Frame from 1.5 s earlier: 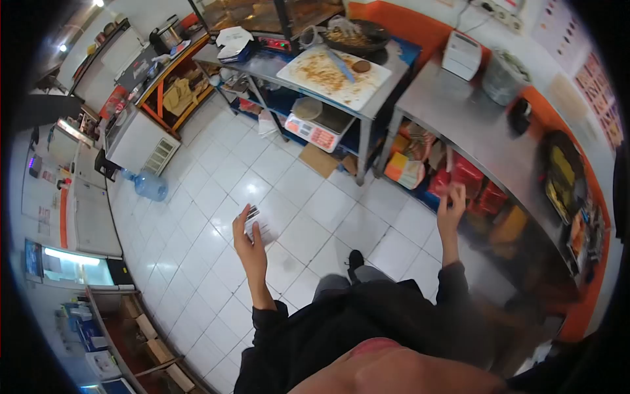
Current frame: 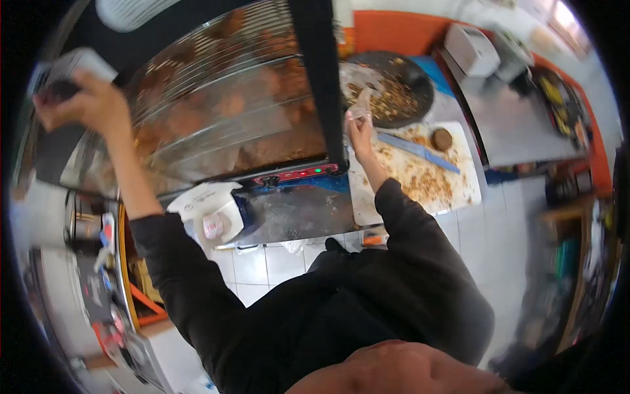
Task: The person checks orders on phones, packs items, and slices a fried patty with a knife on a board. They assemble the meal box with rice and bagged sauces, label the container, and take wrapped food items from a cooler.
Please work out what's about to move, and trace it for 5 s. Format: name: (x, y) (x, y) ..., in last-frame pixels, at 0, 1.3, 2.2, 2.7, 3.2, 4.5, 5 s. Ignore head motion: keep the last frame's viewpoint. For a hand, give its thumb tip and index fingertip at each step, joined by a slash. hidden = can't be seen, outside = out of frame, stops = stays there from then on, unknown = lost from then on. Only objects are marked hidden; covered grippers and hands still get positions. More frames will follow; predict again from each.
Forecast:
short white order receipt: (79, 67) (116, 80) (107, 79) (103, 71) (77, 61) hidden hidden
blue kitchen knife: (417, 151) (417, 151) (417, 151) (417, 151) (417, 151) (477, 161) (478, 176)
left hand: (86, 59)/(40, 96) (81, 36)/(76, 35) unknown
right hand: (349, 113)/(350, 120) (474, 161)/(483, 136) (478, 161)/(485, 146) (487, 166)/(487, 149) (488, 166)/(487, 148) (480, 183)/(482, 162) (496, 193)/(490, 178)

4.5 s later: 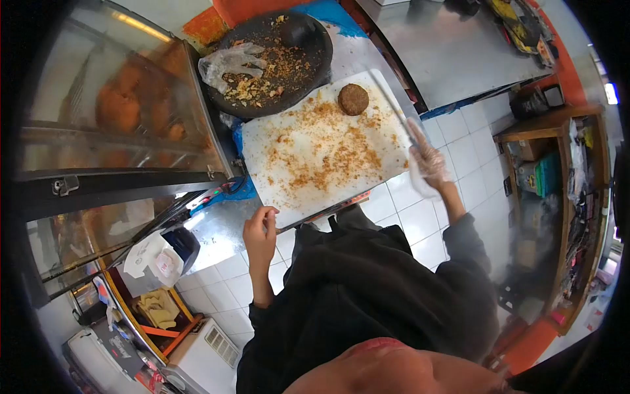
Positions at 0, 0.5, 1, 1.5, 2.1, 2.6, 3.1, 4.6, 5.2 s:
blue kitchen knife: (404, 120) (412, 134) (397, 147) (370, 161) (376, 162) (362, 158) (338, 137) (333, 139) (323, 155)
round brown fried patty: (353, 99) (353, 99) (353, 99) (353, 99) (353, 99) (353, 99) (345, 97) (367, 94) (367, 94)
left hand: (274, 212)/(276, 214) (274, 211)/(278, 211) (274, 216)/(277, 216) (259, 234)/(262, 233) (255, 240)/(259, 239) (248, 243)/(251, 241) (251, 236)/(253, 235) (251, 242)/(253, 242) (258, 239)/(260, 239)
right hand: (411, 151)/(410, 123) (439, 153)/(428, 136) (423, 180)/(415, 160) (384, 204)/(382, 181) (382, 199)/(387, 176) (378, 191)/(375, 169) (353, 168)/(350, 143) (352, 168)/(347, 147) (344, 192)/(343, 171)

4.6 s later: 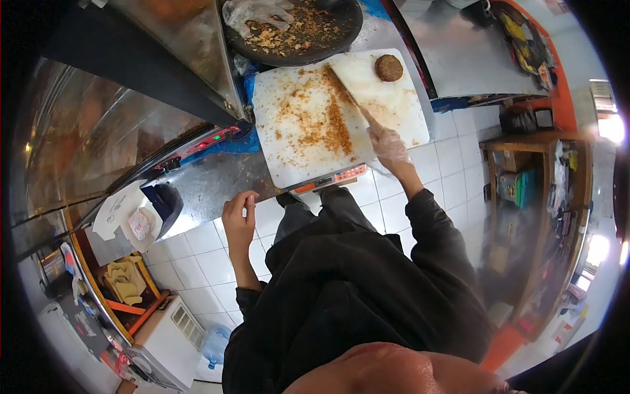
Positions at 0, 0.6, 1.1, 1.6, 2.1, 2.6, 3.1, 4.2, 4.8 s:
blue kitchen knife: (354, 100) (342, 112) (331, 125) (332, 106) (324, 91) (298, 78) (422, 68) (382, 62) (376, 110)
left hand: (252, 197)/(254, 197) (263, 193)/(265, 193) (258, 201)/(260, 201) (251, 202)/(253, 202) (248, 202)/(249, 202) (238, 205)/(241, 203) (248, 186)/(251, 186) (358, 106)/(353, 97) (377, 104)/(378, 79)
right hand: (370, 132)/(368, 111) (361, 154)/(362, 133) (343, 170)/(346, 143) (340, 147)/(341, 123) (350, 138)/(338, 111) (306, 89)/(300, 76) (405, 104)/(412, 98) (391, 98)/(390, 93) (416, 140)/(406, 119)

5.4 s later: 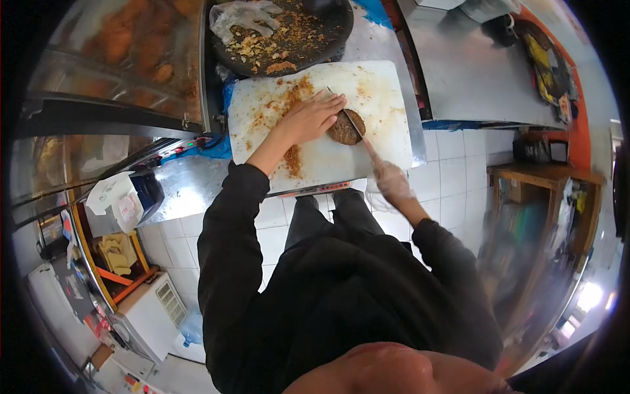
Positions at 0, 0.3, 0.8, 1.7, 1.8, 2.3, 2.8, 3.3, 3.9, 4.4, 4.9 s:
blue kitchen knife: (354, 126) (361, 129) (355, 131) (355, 133) (360, 120) (333, 81) stops
round brown fried patty: (345, 127) (345, 127) (345, 127) (345, 127) (345, 127) (341, 124) (347, 120) (353, 120) (358, 126) (273, 179) (194, 207)
white cardboard meal box: (123, 202) (123, 202) (123, 202) (123, 202) (123, 202) (123, 202) (133, 198) (183, 209) (266, 168) (256, 178) (184, 224)
paper-wrapped rice ball: (128, 209) (128, 209) (128, 209) (128, 209) (128, 209) (128, 209) (132, 205) (182, 219) (252, 177) (243, 192) (188, 235)
left hand: (335, 118)/(345, 100) (335, 118)/(346, 100) (327, 120)/(337, 106) (321, 122)/(334, 101) (309, 125)/(313, 94) (198, 227)/(191, 210) (115, 209)/(113, 211) (162, 225)/(161, 219) (222, 174)/(223, 161) (215, 193)/(218, 180) (165, 247)/(167, 239)
right hand: (377, 169)/(370, 141) (384, 169)/(376, 143) (372, 166)/(366, 140) (378, 166)/(369, 141) (393, 157)/(381, 133) (341, 137)/(346, 109) (330, 131)/(343, 117) (335, 139)/(339, 126) (345, 131)/(344, 121) (229, 239)/(201, 202) (238, 110)/(239, 102)

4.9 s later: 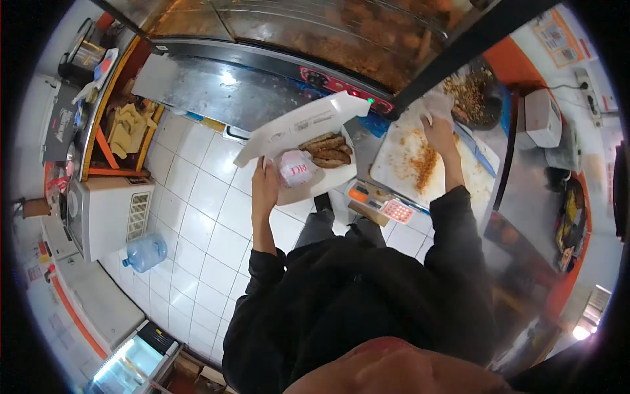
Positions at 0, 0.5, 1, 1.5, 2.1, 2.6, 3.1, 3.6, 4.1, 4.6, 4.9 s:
long white order receipt: hidden hidden hidden (553, 234) (562, 275) (553, 225) (549, 232) (544, 233) stops
round brown fried patty: (328, 150) (303, 161) (344, 173) (483, 238) (524, 245) (554, 216) stops
white cardboard meal box: (309, 156) (284, 170) (326, 179) (482, 233) (527, 241) (556, 214) stops
paper-wrapped rice ball: (295, 168) (270, 184) (307, 188) (469, 233) (520, 239) (552, 211) stops
small packet of green vegetables: hidden hidden hidden hidden hidden hidden hidden hidden (580, 150) (586, 157) (578, 208)
left hand: (268, 161)/(262, 155) (248, 179)/(244, 167) (280, 176)/(278, 161) (468, 208)/(459, 200) (525, 221)/(517, 219) (555, 198)/(547, 196) (563, 203)/(561, 195) (573, 152)/(575, 145) (583, 149)/(581, 141) (585, 157)/(585, 152) (579, 210)/(580, 203)
right hand: (431, 116)/(431, 111) (426, 101)/(424, 91) unknown

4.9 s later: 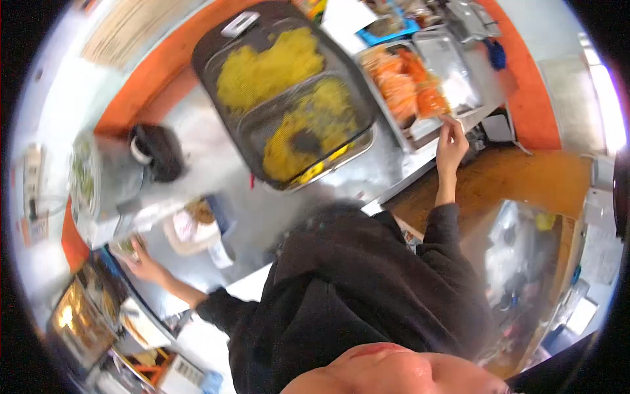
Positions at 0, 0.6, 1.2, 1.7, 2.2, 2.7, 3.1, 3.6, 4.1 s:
small packet of green vegetables: (128, 246) (167, 283) (182, 237) (182, 237) (182, 237) hidden hidden hidden hidden
small clear plastic bag: hidden (453, 89) (453, 89) (453, 87) (462, 79) (459, 74) (452, 78) (454, 74) (469, 35)
steel food pan lid: hidden hidden hidden hidden outside outside outside (469, 2) (481, 15)
left hand: (131, 240)/(119, 242) (159, 285)/(157, 283) (168, 241)/(161, 240) (260, 149)/(248, 142) (461, 94)/(464, 93) (471, 71)/(466, 70) (456, 68)/(454, 70) (459, 65)/(456, 66) (479, 36)/(476, 36)
right hand: (447, 124)/(442, 117) (464, 83)/(465, 76) (481, 148)/(481, 144) (462, 88)/(461, 84) (480, 66)/(477, 64) (473, 59)/(470, 61) outside (469, 1)/outside (487, 29)/(484, 29)

